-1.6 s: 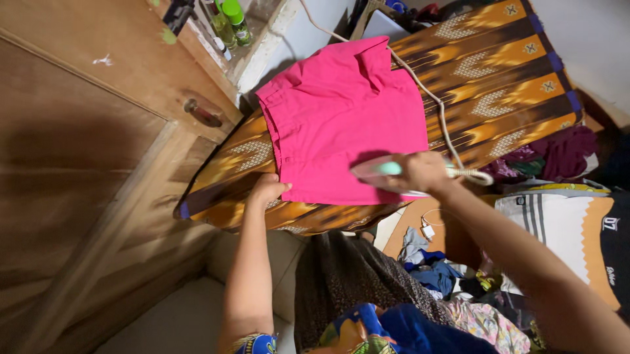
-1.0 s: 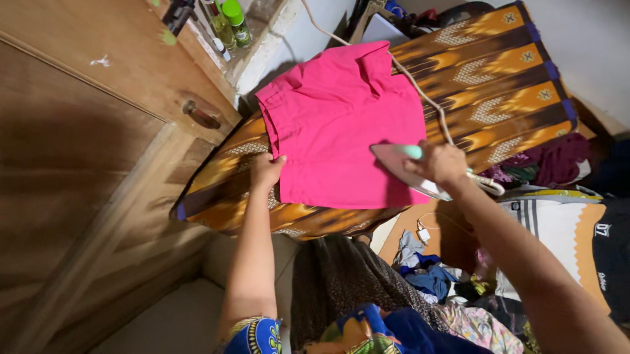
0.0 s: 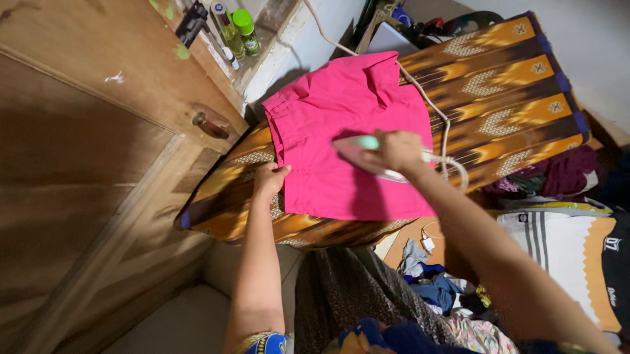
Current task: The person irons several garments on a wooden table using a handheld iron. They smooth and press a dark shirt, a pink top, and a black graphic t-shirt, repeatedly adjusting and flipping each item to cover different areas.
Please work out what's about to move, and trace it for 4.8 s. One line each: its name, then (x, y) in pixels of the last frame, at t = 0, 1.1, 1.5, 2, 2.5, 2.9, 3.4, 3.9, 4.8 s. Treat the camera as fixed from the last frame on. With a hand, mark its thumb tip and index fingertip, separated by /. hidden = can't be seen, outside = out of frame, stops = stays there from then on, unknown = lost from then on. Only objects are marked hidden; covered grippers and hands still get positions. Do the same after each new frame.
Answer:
pink shorts: (349, 141) (344, 141) (346, 143) (347, 141) (344, 141) (359, 135) (478, 196) (367, 184) (352, 175)
white and mint green iron: (379, 157) (366, 166) (422, 156) (438, 175) (486, 129) (503, 132) (503, 132) (503, 132) (474, 132)
left hand: (289, 167)/(282, 168) (285, 169)/(281, 172) (288, 168)/(282, 172) (281, 170)/(278, 165) (281, 211)/(287, 192) (301, 171)/(300, 163) (285, 182)/(264, 177) (291, 116)/(278, 115) (296, 170)/(293, 168)
right hand: (363, 156)/(378, 142) (349, 167)/(356, 151) (406, 146)/(426, 137) (425, 166)/(443, 160) (464, 119)/(482, 87) (419, 202)/(411, 180) outside (456, 103)/(458, 106) (464, 128)/(477, 112)

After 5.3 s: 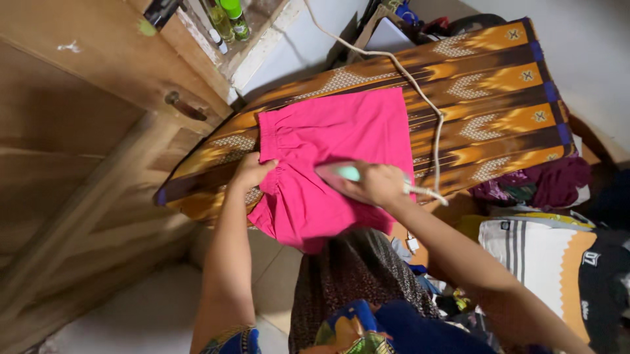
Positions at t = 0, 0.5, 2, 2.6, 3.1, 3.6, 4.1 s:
white and mint green iron: (360, 183) (396, 204) (390, 189) (351, 154) (325, 110) (351, 138) (350, 119)
left hand: (276, 163)/(276, 160) (279, 164)/(269, 166) (278, 130)/(283, 129) (274, 128)/(275, 119) (276, 122)/(270, 117) (285, 136)/(278, 135) (286, 140)/(282, 133)
right hand: (339, 181)/(352, 169) (383, 207)/(400, 188) (375, 187)/(391, 174) (333, 165)/(346, 151) (311, 117)/(326, 106) (339, 148)/(353, 135) (335, 112)/(356, 107)

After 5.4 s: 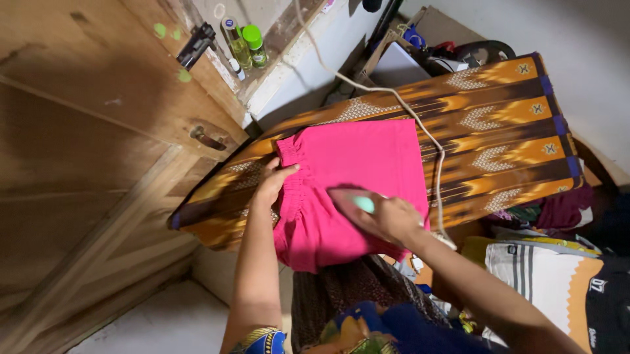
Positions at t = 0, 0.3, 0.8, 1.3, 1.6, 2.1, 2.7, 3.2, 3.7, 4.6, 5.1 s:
pink shorts: (349, 192) (351, 194) (348, 192) (352, 193) (351, 191) (346, 196) (348, 198) (354, 194) (430, 251) (402, 38) (337, 152)
white and mint green iron: (372, 213) (402, 174) (375, 185) (353, 199) (382, 223) (423, 214) (458, 175) (475, 154) stops
left hand: (297, 167)/(293, 158) (297, 168)/(293, 159) (298, 167)/(294, 158) (297, 166)/(295, 161) (296, 165)/(294, 161) (296, 167)/(294, 164) (291, 183)/(287, 181) (309, 238)/(296, 223) (404, 261)/(413, 225) (329, 5)/outside (285, 193)/(274, 185)
right hand: (360, 212)/(369, 197) (393, 158)/(411, 157) (364, 170)/(380, 171) (336, 191)/(351, 190) (371, 219)/(384, 206) (420, 201)/(439, 207) (456, 159)/(477, 158) (428, 235)/(431, 246) (405, 302)/(368, 284) (585, 77)/(571, 70) (422, 180)/(419, 188)

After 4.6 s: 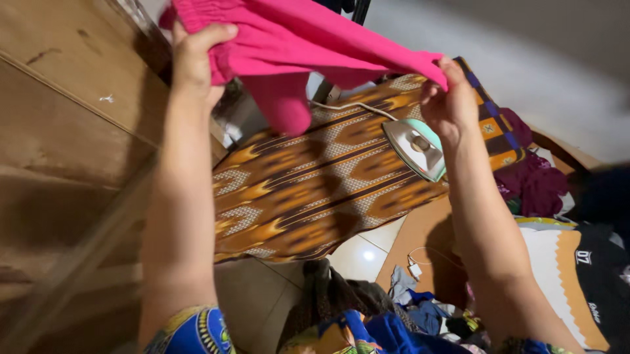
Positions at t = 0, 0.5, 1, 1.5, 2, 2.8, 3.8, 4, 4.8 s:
pink shorts: (295, 49) (299, 162) (293, 158) (293, 131) (272, 107) (295, 136) (304, 162) (305, 165) (299, 164)
white and mint green iron: (417, 148) (417, 148) (417, 148) (417, 148) (417, 148) (417, 148) (403, 146) (371, 176) (361, 180)
left hand: (229, 32)/(219, 0) (258, 203)/(247, 198) (242, 199)/(238, 199) (211, 146)/(199, 137) (201, 101)/(187, 74) (246, 187)/(248, 182) (259, 207)/(252, 212) (258, 209)/(252, 212) (251, 187)/(249, 186)
right hand: (445, 59)/(435, 57) (378, 176)/(378, 184) (366, 190)/(370, 187) (376, 97)/(385, 90) (383, 82)/(381, 69) (388, 155)/(375, 149) (396, 140)/(403, 121) (365, 186)/(365, 169) (346, 192)/(356, 171)

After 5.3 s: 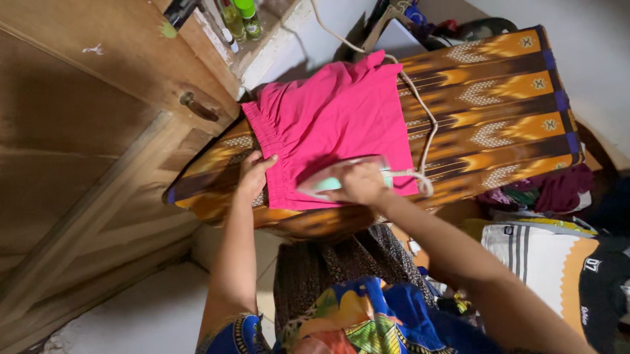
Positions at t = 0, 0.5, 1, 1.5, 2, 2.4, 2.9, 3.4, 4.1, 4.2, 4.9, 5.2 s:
pink shorts: (333, 133) (331, 138) (330, 138) (327, 139) (332, 140) (331, 141) (334, 138) (329, 133) (323, 139) (324, 136) (315, 135) (319, 134)
white and mint green iron: (345, 180) (380, 163) (377, 142) (332, 131) (395, 101) (347, 120) (369, 132) (408, 149) (448, 144) (448, 143) (397, 131) (379, 111)
left hand: (275, 157)/(274, 151) (269, 154)/(268, 145) (273, 147)/(267, 140) (272, 150)/(266, 143) (277, 151)/(271, 146) (274, 154)/(268, 149) (271, 151)/(267, 147) (289, 149)/(263, 131) (370, 193)/(382, 177) (368, 197)/(382, 183) (334, 154)/(334, 135) (334, 162)/(323, 117)
right hand: (327, 198)/(328, 177) (362, 169)/(374, 151) (356, 150)/(370, 130) (311, 144)/(322, 128) (377, 106)/(393, 91) (333, 140)/(334, 118) (350, 148)/(358, 129) (396, 132)/(418, 131) (440, 123)/(463, 129) (442, 123)/(465, 128) (377, 139)/(390, 127) (358, 114)/(376, 103)

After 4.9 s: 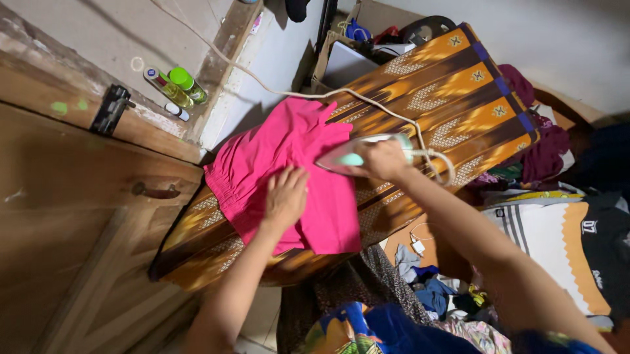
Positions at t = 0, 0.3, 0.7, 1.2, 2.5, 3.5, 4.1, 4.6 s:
pink shorts: (290, 177) (295, 175) (292, 178) (292, 176) (310, 164) (323, 200) (317, 206) (319, 197)
white and mint green iron: (364, 157) (343, 143) (344, 139) (369, 127) (415, 112) (415, 112) (409, 117) (386, 208)
left hand: (313, 192)/(308, 173) (315, 198)/(294, 158) (314, 200)/(289, 160) (315, 198)/(290, 164) (203, 180)/(159, 177) (255, 139)/(243, 125) (269, 175)/(265, 170) (254, 178)/(243, 182)
right hand: (348, 170)/(358, 153) (324, 150)/(339, 134) (327, 150)/(335, 129) (352, 132)/(368, 111) (474, 139)/(482, 138) (397, 127)/(402, 129) (406, 115)/(417, 90) (369, 218)/(389, 196)

